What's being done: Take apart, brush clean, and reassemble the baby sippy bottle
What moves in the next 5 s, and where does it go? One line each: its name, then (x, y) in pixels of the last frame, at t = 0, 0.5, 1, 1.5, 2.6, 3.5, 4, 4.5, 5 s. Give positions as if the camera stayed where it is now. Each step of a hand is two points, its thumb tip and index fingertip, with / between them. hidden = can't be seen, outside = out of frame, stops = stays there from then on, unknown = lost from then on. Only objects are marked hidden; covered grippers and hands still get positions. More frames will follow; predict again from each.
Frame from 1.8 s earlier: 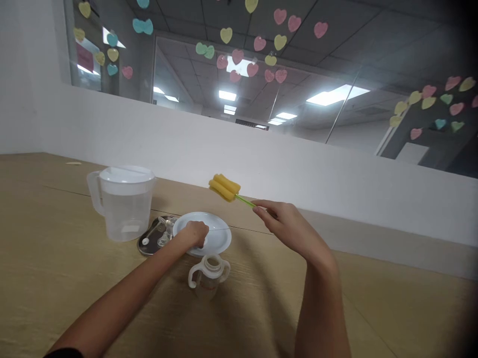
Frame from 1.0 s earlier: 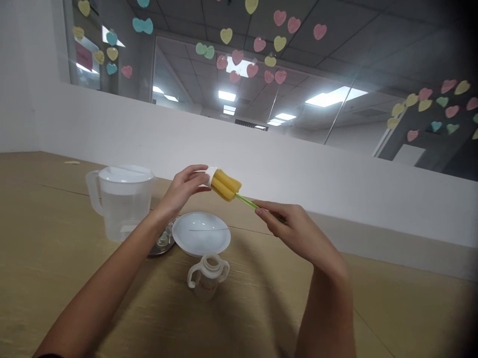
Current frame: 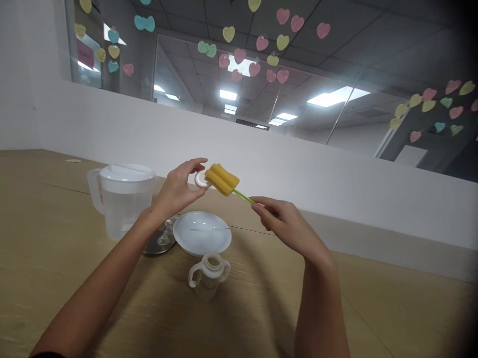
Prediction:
yellow sponge brush with green handle: (234, 190) (245, 179) (224, 188) (221, 193) (241, 177) (241, 178) (244, 177) (248, 176) (224, 187)
white screw collar ring: (202, 179) (203, 181) (196, 180) (189, 181) (175, 202) (161, 240) stops
clear sippy bottle with white handles: (209, 274) (209, 274) (209, 274) (209, 274) (209, 274) (209, 274) (209, 274) (215, 264) (190, 183)
left hand: (205, 187)/(209, 161) (203, 189)/(212, 162) (201, 189)/(206, 159) (200, 188)/(205, 157) (171, 206)/(176, 201) (165, 240)/(165, 231) (221, 277)/(229, 249) (213, 275)/(230, 246) (207, 192)/(198, 164)
right hand: (255, 204)/(246, 210) (261, 197)/(253, 197) (245, 202)/(234, 205) (245, 201)/(236, 204) (258, 193)/(252, 195) (258, 193)/(253, 193) (260, 193)/(254, 193) (266, 194)/(260, 193) (257, 206)/(249, 202)

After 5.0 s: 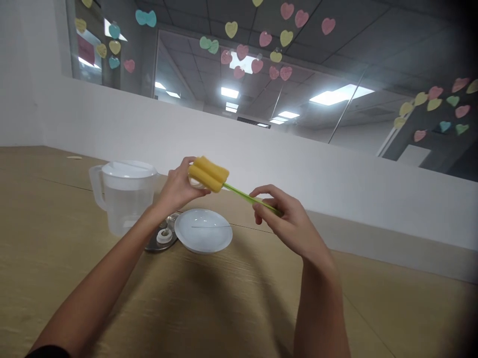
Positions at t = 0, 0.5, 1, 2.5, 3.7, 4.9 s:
yellow sponge brush with green handle: (225, 185) (226, 190) (227, 194) (224, 199) (221, 200) (215, 208)
clear sippy bottle with white handles: (191, 181) (189, 182) (196, 186) (206, 194) (208, 196) (205, 200)
left hand: (208, 190)/(199, 162) (199, 185)/(205, 162) (198, 189)/(213, 169) (201, 192)/(220, 177) (205, 201)/(223, 182) (206, 203)/(216, 187)
right hand: (258, 204)/(250, 200) (256, 203)/(250, 199) (259, 208)/(247, 202) (247, 209)/(234, 206) (242, 210)/(229, 208) (240, 222)/(223, 222)

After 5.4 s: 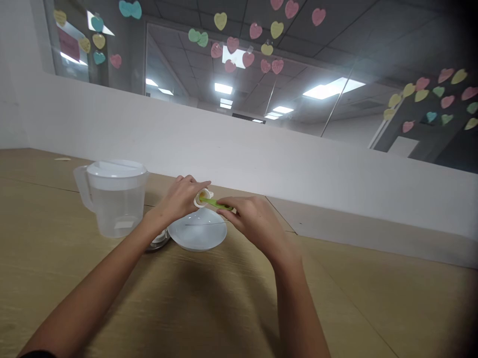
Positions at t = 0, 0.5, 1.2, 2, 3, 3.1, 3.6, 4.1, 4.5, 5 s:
yellow sponge brush with green handle: (209, 202) (212, 199) (213, 197) (236, 204) (232, 227) (232, 226) (225, 230) (225, 232) stops
clear sippy bottle with white handles: (199, 199) (199, 199) (195, 197) (192, 200) (214, 277) (213, 277) (213, 275) stops
clear weighted straw with disc: hidden hidden hidden hidden (137, 228) (137, 228) (137, 228) (137, 228) (137, 228) (147, 216)
left hand: (201, 202)/(211, 184) (202, 203)/(211, 186) (197, 202)/(206, 185) (192, 205)/(202, 191) (227, 280)/(235, 252) (226, 281)/(233, 254) (228, 295)/(237, 258) (173, 219)/(172, 217) (161, 226)/(156, 226) unknown
right hand: (222, 209)/(218, 208) (228, 198)/(221, 193) (238, 195)/(229, 192) (264, 189)/(258, 194) (253, 225)/(248, 218) (252, 228)/(247, 220) (244, 246)/(245, 248) (234, 254)/(237, 255) (237, 229)/(236, 229) (229, 226)/(225, 224)

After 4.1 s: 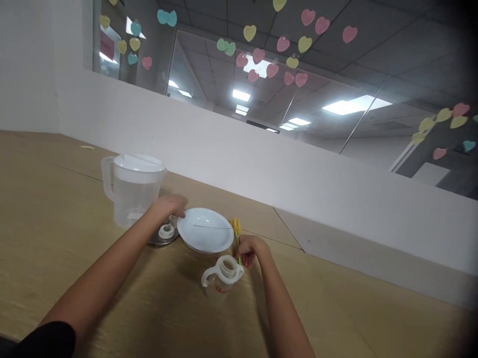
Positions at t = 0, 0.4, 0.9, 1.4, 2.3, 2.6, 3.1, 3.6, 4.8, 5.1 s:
thin wire straw brush: (217, 227) (217, 227) (216, 228) (213, 228) (257, 201) (242, 204) (231, 206) (227, 206) stops
clear weighted straw with disc: (155, 223) (155, 223) (167, 213) (180, 202) (202, 206) (205, 207) (207, 206) (207, 207) (212, 204) (214, 205)
left hand: (183, 218)/(181, 215) (169, 223)/(165, 222) unknown
right hand: (237, 262)/(241, 263) (243, 237)/(241, 237) (235, 232)/(232, 230) (233, 226)/(232, 226) (282, 184)/(282, 190) (274, 204)/(265, 205) (254, 213)/(244, 213) (250, 214)/(240, 217) (249, 205)/(252, 210) (242, 201)/(243, 207)

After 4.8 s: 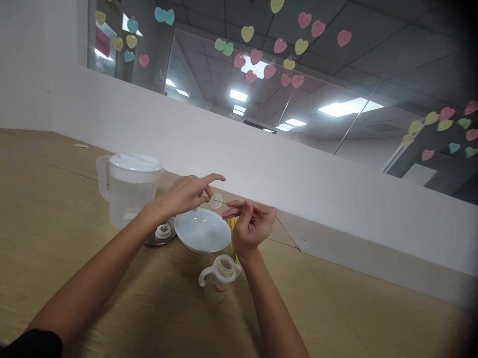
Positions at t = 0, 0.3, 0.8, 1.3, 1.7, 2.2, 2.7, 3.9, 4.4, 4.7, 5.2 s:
white screw collar ring: (163, 231) (163, 231) (163, 231) (163, 231) (163, 231) (163, 231) (163, 231) (163, 231) (163, 231) (163, 231) (174, 210)
thin wire straw brush: (223, 203) (225, 202) (234, 199) (266, 201) (287, 197) (259, 199) (224, 216) hidden (207, 233) stops
clear weighted straw with disc: (211, 204) (211, 204) (212, 204) (225, 205) (208, 212) (206, 221) (203, 227) (229, 241) (226, 261) (225, 266) (225, 266)
left hand: (206, 196)/(224, 181) (207, 198)/(226, 182) (221, 203)/(229, 184) (225, 202)/(230, 185) (204, 206)/(215, 193) (200, 220)/(210, 219) (207, 229)/(207, 225) (242, 239)/(239, 229) (185, 221)/(189, 215) (166, 225)/(164, 220) (173, 206)/(173, 206)
right hand: (247, 205)/(250, 209) (240, 200)/(241, 207) (240, 193)/(240, 199) (292, 192)/(289, 203) (335, 192)/(327, 204) (274, 185)/(273, 193) (239, 200)/(240, 204) (245, 226)/(238, 216) (223, 252)/(214, 229) (219, 258)/(214, 229) (225, 235)/(224, 217)

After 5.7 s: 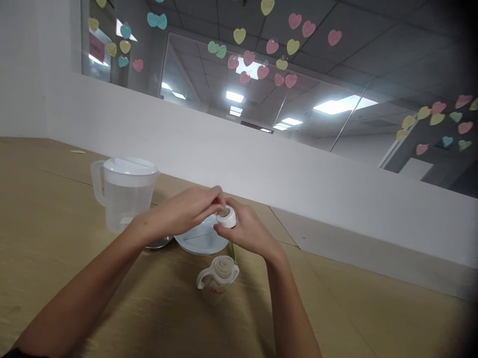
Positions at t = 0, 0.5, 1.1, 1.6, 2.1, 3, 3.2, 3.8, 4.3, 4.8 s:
white screw collar ring: (226, 217) (233, 210) (231, 209) (241, 208) (224, 255) (220, 255) stops
clear sippy bottle with white handles: (218, 277) (218, 277) (218, 277) (218, 277) (217, 275) (213, 267) stops
clear silicone nipple spout: (222, 211) (227, 203) (229, 207) (239, 203) (230, 246) (223, 247) stops
left hand: (223, 205)/(221, 210) (222, 193)/(216, 197) (220, 206)/(221, 204) (224, 207)/(235, 196) (208, 283)/(223, 267) (207, 274)/(220, 260) stops
right hand: (219, 226)/(214, 211) (227, 221)/(220, 194) (222, 214)/(218, 190) (231, 208)/(237, 211) (233, 261)/(225, 249) (228, 246)/(223, 246) (221, 242)/(224, 248) (212, 238)/(226, 246) (217, 238)/(221, 238) (220, 240)/(220, 243)

